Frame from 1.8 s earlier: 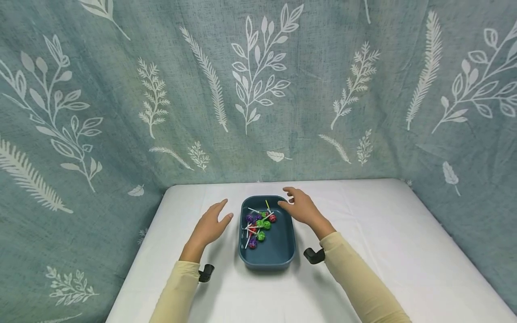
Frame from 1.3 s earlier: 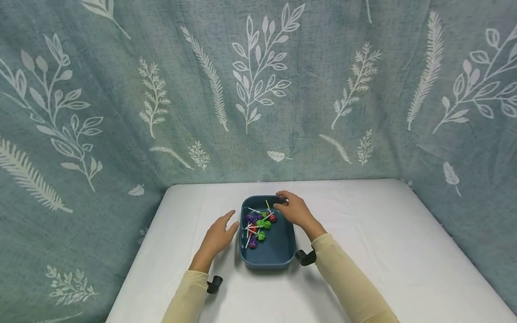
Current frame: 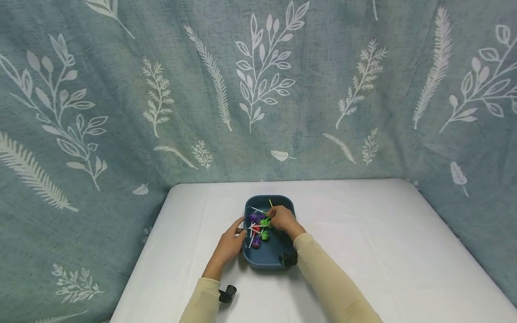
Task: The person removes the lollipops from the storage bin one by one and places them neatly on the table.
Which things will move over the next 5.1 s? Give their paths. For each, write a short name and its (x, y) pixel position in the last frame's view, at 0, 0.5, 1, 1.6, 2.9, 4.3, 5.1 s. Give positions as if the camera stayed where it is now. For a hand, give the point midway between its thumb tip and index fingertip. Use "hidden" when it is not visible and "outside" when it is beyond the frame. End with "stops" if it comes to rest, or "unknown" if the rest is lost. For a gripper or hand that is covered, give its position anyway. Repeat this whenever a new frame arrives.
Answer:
green lollipop: (269, 225) (269, 225) (268, 225) (268, 221) (312, 212) (325, 221) (325, 221)
right hand: (275, 218) (274, 220) (273, 223) (271, 219) (315, 209) (329, 215) (306, 197)

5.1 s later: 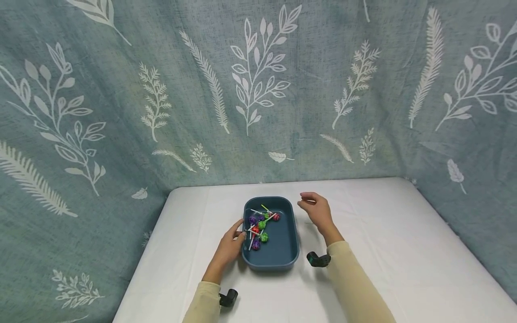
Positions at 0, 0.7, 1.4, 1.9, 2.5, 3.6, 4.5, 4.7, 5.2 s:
red lollipop with yellow stick: (276, 217) (276, 217) (274, 216) (272, 215) (270, 210) (288, 205) (318, 217) (323, 221) (325, 227)
right hand: (304, 197) (278, 199) (278, 208) (275, 212) (274, 208) (290, 202) (321, 213) (325, 217) (327, 224)

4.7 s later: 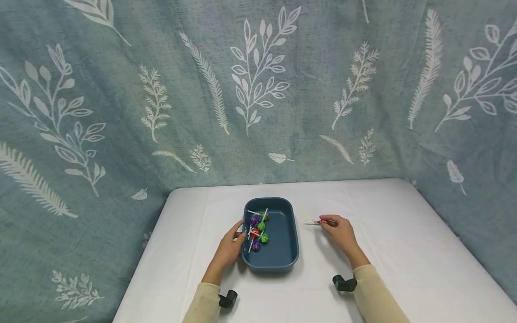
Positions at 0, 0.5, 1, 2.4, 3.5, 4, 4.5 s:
right hand: (325, 218) (327, 224) (329, 227) (322, 207) (278, 199) (277, 205) (273, 211)

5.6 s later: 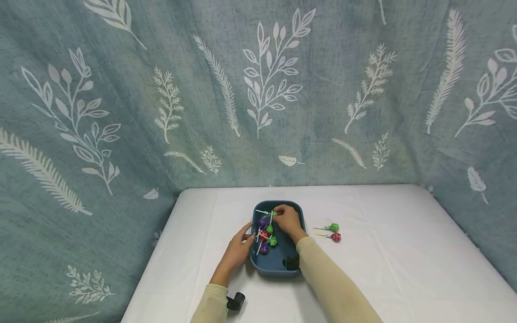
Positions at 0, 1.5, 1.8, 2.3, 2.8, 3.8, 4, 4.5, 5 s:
green and red lollipop: (275, 214) (303, 214) (312, 219) (326, 228) (335, 237) (337, 244) stops
right hand: (279, 212) (307, 211) (317, 217) (330, 224) (339, 234) (342, 241) (342, 241) (343, 241) (337, 224)

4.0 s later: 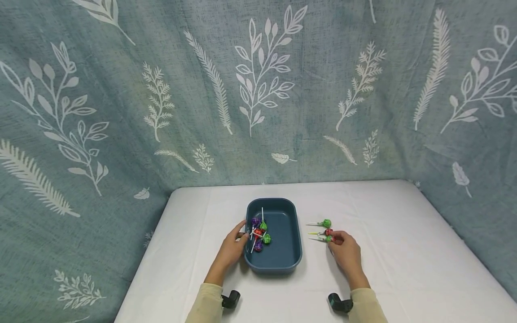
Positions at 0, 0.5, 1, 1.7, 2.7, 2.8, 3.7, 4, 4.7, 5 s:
purple lollipop: (257, 220) (257, 220) (257, 220) (257, 220) (257, 220) (257, 220) (257, 220) (260, 218) (262, 217) (268, 211)
right hand: (335, 237) (335, 236) (330, 220) (296, 203) (277, 200) (277, 202) (271, 212) (268, 216) (269, 216) (273, 210)

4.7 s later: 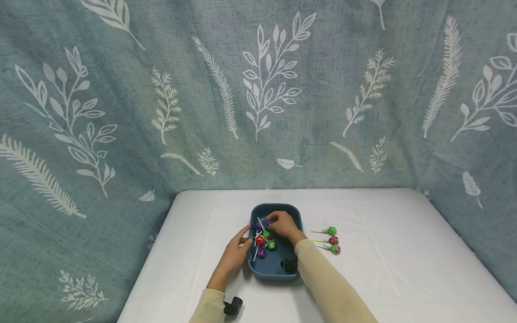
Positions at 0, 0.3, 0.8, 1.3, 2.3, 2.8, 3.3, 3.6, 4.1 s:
purple lollipop: (266, 223) (272, 217) (279, 210) (292, 211) (318, 226) (331, 240) (337, 253) stops
right hand: (273, 221) (277, 216) (283, 207) (296, 209) (321, 222) (334, 236) (340, 249) stops

